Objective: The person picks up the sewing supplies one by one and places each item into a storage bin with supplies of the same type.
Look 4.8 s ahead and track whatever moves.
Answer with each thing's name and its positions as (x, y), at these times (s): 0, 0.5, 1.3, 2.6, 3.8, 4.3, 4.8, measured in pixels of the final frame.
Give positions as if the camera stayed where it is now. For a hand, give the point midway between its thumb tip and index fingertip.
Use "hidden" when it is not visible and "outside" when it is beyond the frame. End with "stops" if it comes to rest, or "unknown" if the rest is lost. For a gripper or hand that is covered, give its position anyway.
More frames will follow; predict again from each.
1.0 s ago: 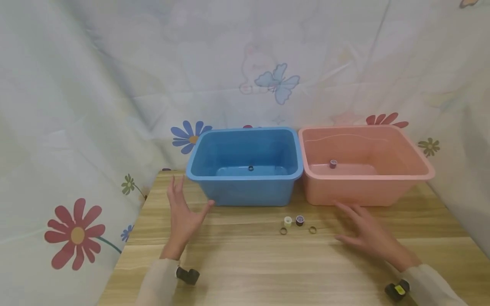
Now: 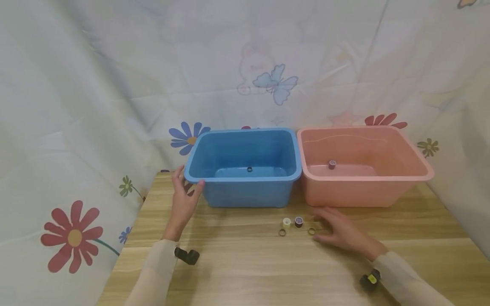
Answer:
gold thimble ring: (311, 231) (311, 231) (311, 230) (310, 221) (304, 184) (301, 164) (291, 151)
right hand: (306, 223) (305, 226) (306, 228) (304, 219) (298, 184) (296, 165) (286, 153)

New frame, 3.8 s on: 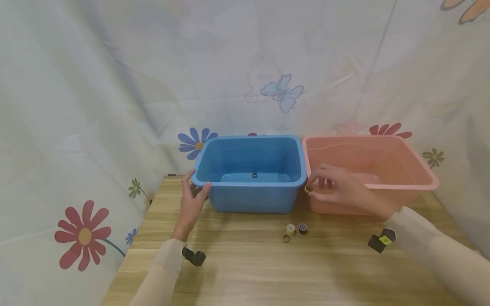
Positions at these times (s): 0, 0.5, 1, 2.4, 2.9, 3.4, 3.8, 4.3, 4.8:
gold thimble ring: (309, 188) (307, 169) (297, 156) (263, 140) (259, 140) (259, 154) (287, 180) stops
right hand: (303, 189) (301, 170) (291, 158) (259, 142) stops

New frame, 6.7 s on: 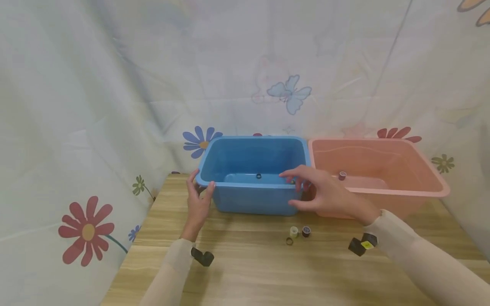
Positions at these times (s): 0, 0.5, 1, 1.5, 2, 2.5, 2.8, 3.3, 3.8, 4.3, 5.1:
dark metal thimble ring: (289, 241) (289, 241) (289, 241) (289, 241) (289, 241) (289, 241) (289, 241) (289, 240) (288, 238) (286, 236) (279, 232)
right hand: (279, 190) (283, 212) (286, 228) (285, 237) (284, 238) (284, 238) (285, 238) (284, 238) (284, 236) (282, 235) (274, 231)

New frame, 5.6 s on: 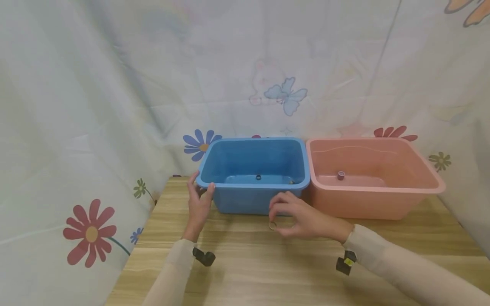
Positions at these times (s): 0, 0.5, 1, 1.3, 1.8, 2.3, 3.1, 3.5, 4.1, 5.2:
dark metal thimble ring: (273, 225) (271, 198) (272, 181) (272, 171) (269, 154) (263, 147) (260, 141) (259, 142) (259, 179) (259, 179)
right hand: (268, 224) (267, 200) (267, 182) (267, 173) (264, 156) (259, 149) (255, 143) (255, 144) (254, 142) (257, 138)

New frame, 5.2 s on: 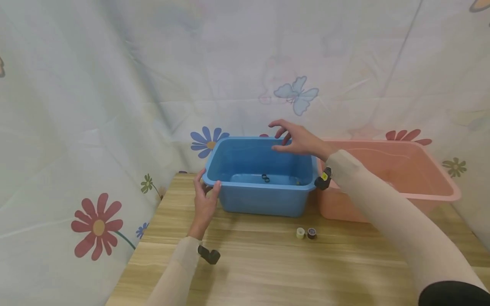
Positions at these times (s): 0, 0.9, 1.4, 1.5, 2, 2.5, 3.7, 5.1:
right hand: (265, 138) (281, 155) (292, 175) (295, 179) (300, 200) (303, 212) (305, 225) (305, 232)

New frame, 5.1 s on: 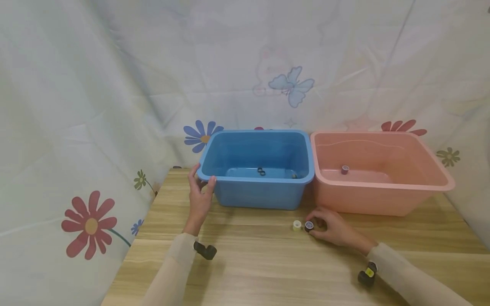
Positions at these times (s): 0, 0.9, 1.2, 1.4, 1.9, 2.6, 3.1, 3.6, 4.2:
dark purple thread spool: (309, 225) (310, 225) (310, 224) (310, 223) (309, 220) (312, 208) (323, 181) (331, 162) (340, 145)
right hand: (302, 226) (302, 224) (302, 222) (302, 222) (302, 218) (304, 205) (316, 179) (323, 163) (330, 146)

